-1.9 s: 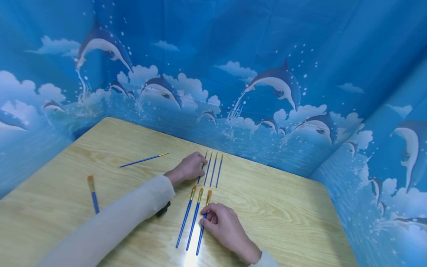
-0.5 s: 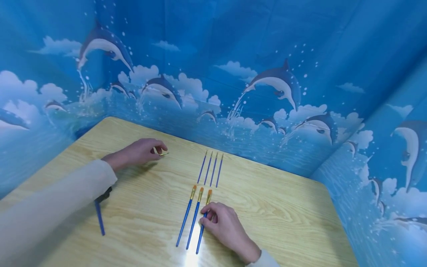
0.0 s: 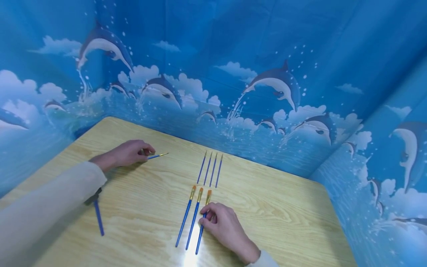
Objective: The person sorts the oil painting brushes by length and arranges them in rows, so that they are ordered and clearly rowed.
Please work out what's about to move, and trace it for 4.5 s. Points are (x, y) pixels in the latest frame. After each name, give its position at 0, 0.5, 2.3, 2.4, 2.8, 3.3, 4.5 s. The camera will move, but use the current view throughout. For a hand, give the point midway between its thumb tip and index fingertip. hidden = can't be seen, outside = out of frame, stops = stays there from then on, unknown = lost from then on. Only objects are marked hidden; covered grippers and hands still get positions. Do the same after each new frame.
thin blue fine-tipped paintbrush: (145, 159) (146, 159) (148, 163) (148, 163) (155, 162) (166, 165) (194, 162)
left hand: (150, 157) (150, 160) (154, 164) (155, 163) (161, 162) (173, 160) (197, 160)

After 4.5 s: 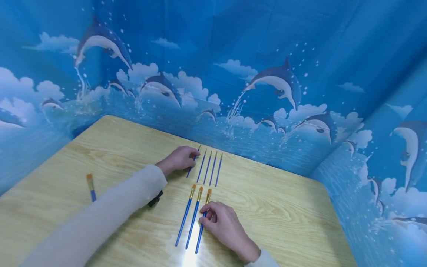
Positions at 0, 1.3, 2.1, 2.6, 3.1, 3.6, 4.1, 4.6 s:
left hand: (197, 159) (198, 164) (196, 161) (181, 164) (157, 168) (131, 170) (98, 183) (100, 187)

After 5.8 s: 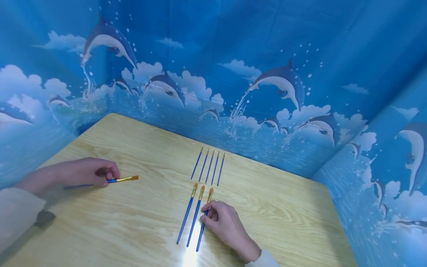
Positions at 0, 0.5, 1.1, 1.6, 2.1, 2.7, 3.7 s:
long blue paintbrush with flat orange bristles: (102, 183) (103, 182) (117, 174) (148, 192) (170, 207) (177, 210) (177, 209)
left hand: (113, 183) (108, 183) (125, 173) (156, 189) (179, 204) (184, 207) (185, 205)

